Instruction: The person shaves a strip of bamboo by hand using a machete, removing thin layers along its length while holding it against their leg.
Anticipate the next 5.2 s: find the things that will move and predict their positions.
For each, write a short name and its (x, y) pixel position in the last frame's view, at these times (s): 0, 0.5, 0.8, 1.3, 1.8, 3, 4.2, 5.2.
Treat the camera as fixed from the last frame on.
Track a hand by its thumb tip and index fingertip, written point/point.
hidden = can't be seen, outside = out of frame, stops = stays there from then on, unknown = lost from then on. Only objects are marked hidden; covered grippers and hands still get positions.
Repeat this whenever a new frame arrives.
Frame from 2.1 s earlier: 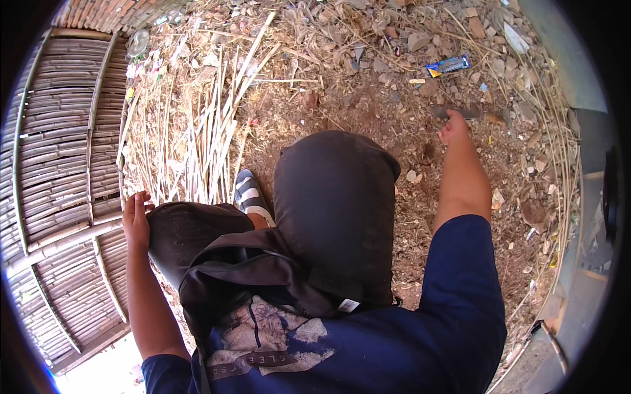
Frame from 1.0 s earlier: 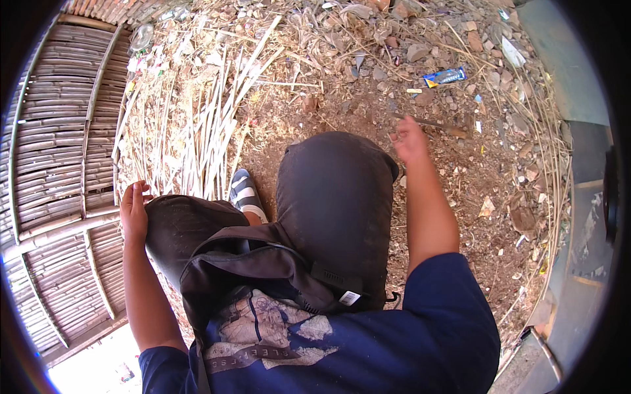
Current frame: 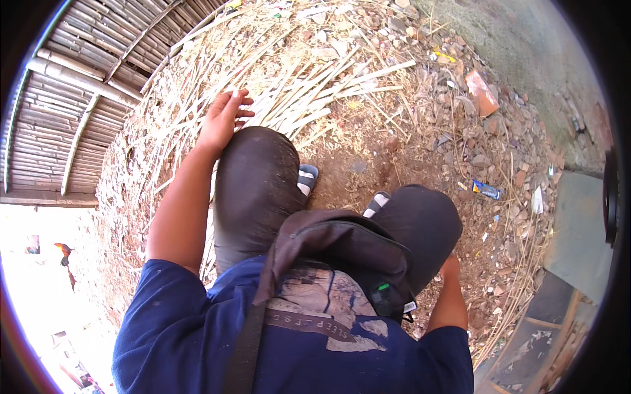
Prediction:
machete with wooden handle: (468, 227) (512, 255) (537, 274) (551, 164) (432, 81) (299, 115) (316, 124) (340, 90)
pale bamboo strip: hidden hidden hidden (256, 131) (251, 50) (328, 95) (323, 127) (319, 108)
left hand: (238, 94)/(246, 95) (249, 160)/(240, 157) (251, 161)/(243, 150) (243, 166)/(241, 168) (208, 140)/(209, 142) (232, 174)/(223, 184) (226, 189)/(218, 196) (224, 192)/(215, 200)
right hand: (442, 256)/(449, 257) (482, 279)/(483, 281) (503, 295)/(506, 296) (509, 200)/(514, 196) (400, 94)/(410, 85) (363, 140)/(369, 117) (366, 146)/(365, 134) (388, 126)/(386, 114)

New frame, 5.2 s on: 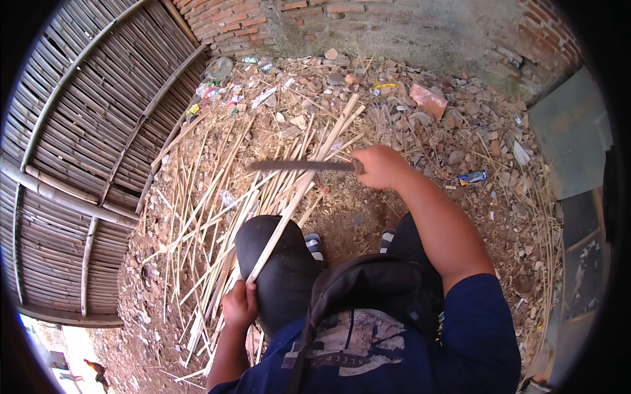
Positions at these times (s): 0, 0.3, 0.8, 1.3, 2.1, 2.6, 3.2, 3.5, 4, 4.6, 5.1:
machete with wooden handle: (314, 165) (310, 193) (314, 165) (313, 177) (364, 120) (407, 101) (394, 113) (383, 113) (373, 104) (335, 112) (370, 109)
pale bamboo strip: (304, 187) (306, 192) (301, 183) (306, 183) (236, 228) hidden hidden hidden hidden hidden hidden
thin tan bamboo strip: hidden hidden hidden hidden hidden hidden (255, 237) (246, 233) (210, 184) (303, 230) (307, 223)
left hand: (252, 285)/(247, 294) (251, 286)/(244, 294) (248, 289)/(244, 291) (248, 293)/(246, 294) (223, 275)/(212, 272) (256, 276)/(243, 266) (261, 264)/(257, 264) (250, 253)/(247, 255) (211, 198)/(223, 200) (322, 198)/(335, 208) (395, 373)/(440, 228)
right hand: (363, 178)/(357, 169) (362, 186)/(355, 178) (369, 173)/(364, 161) (370, 173)/(368, 162) (391, 147)/(397, 139) (409, 140)/(415, 135) (399, 151)/(407, 144) (394, 153)/(407, 137) (386, 148)/(397, 134) (341, 173)/(350, 165) (357, 153)/(367, 149)

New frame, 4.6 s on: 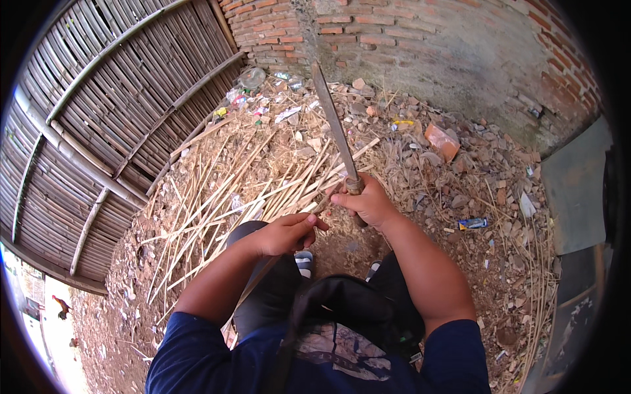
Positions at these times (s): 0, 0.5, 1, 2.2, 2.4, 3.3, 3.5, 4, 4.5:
machete with wooden handle: (338, 138) (373, 140) (380, 139) (303, 216) (320, 178) (329, 186) (342, 184) (372, 146) (340, 168)
thin tan bamboo strip: (291, 239) (297, 235) (309, 237) (286, 218) (284, 219) (302, 230) (301, 228) (294, 218) (297, 229)
left hand: (313, 213)/(325, 226) (304, 353)/(395, 251) outside/(429, 369) (241, 290)/(233, 295) (239, 290)/(231, 294) (245, 291)/(234, 294) (242, 291)/(233, 293) (239, 294)/(231, 299) (243, 296)/(233, 300)
right hand: (334, 195)/(345, 189) (355, 180)/(365, 177) (362, 180)/(371, 178) (346, 222)/(346, 212) (352, 206)/(353, 196) (370, 207)/(366, 200) (371, 202)/(370, 194) (384, 182)/(393, 174) (371, 200)/(375, 191)

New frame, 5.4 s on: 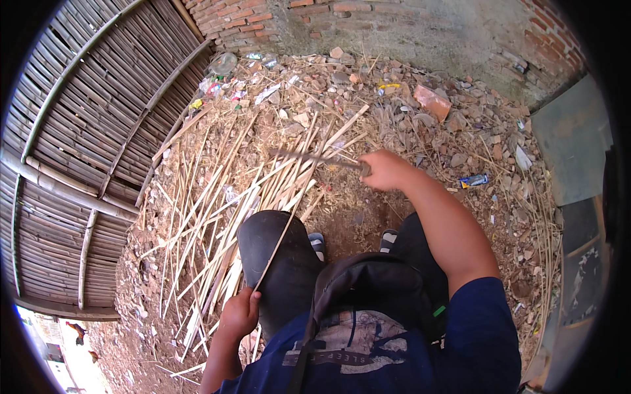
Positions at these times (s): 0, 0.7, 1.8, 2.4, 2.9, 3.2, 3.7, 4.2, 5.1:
machete with wooden handle: (327, 162) (336, 159) (371, 125) (314, 181) (323, 164) (322, 167) (308, 201) (307, 205) (309, 196)
thin tan bamboo strip: (293, 215) (308, 215) (285, 197) (297, 213) (298, 214) (304, 213) (304, 217) (305, 218) (298, 213)
right hand: (367, 180)/(366, 173) (378, 177)/(373, 170) (389, 158)/(397, 140) (361, 180)/(363, 173) (368, 173)/(364, 165) (370, 176)/(367, 168) (358, 191)/(352, 183) stops

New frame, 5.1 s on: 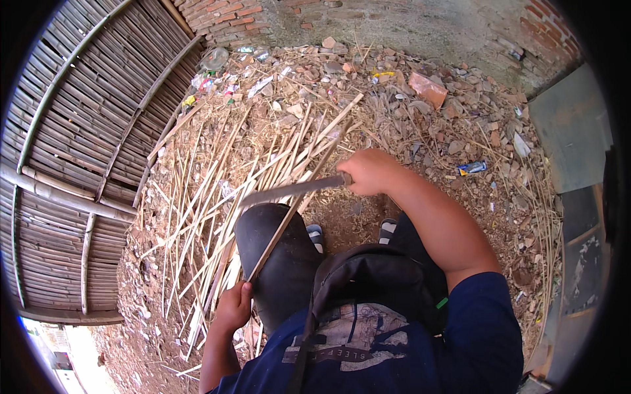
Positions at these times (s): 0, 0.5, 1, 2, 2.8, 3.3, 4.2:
machete with wooden handle: (306, 187) (307, 184) (312, 164) (312, 164) (338, 127) (330, 135) (358, 110)
thin tan bamboo strip: (296, 205) (294, 203) (294, 198) (294, 200) (295, 193) (293, 194) (299, 191)
right hand: (356, 182)/(354, 174) (359, 177)/(359, 169) (362, 171)/(356, 161) (354, 178)/(354, 168) (363, 152)/(363, 141) (363, 161)/(364, 149) (367, 141)/(373, 133)

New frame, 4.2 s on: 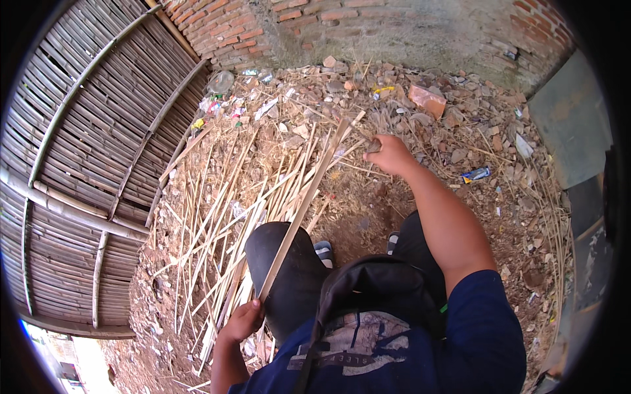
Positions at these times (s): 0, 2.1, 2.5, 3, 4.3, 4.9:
machete with wooden handle: (353, 128) (309, 156) (303, 173) (345, 119) (310, 187) (295, 207)
thin tan bamboo strip: (303, 209) (236, 185) (273, 228) (294, 234) (288, 223) (285, 222)
left hand: (257, 300)/(261, 317) (235, 182)/(220, 178) (247, 255)/(219, 218) (234, 273)/(231, 265) (262, 296)/(257, 301) (262, 295)/(256, 301)
right hand: (364, 157)/(369, 149) (347, 214)/(350, 198) (355, 227)/(354, 211) (361, 164)/(365, 164) (348, 206)/(349, 198) (346, 209)/(340, 203)

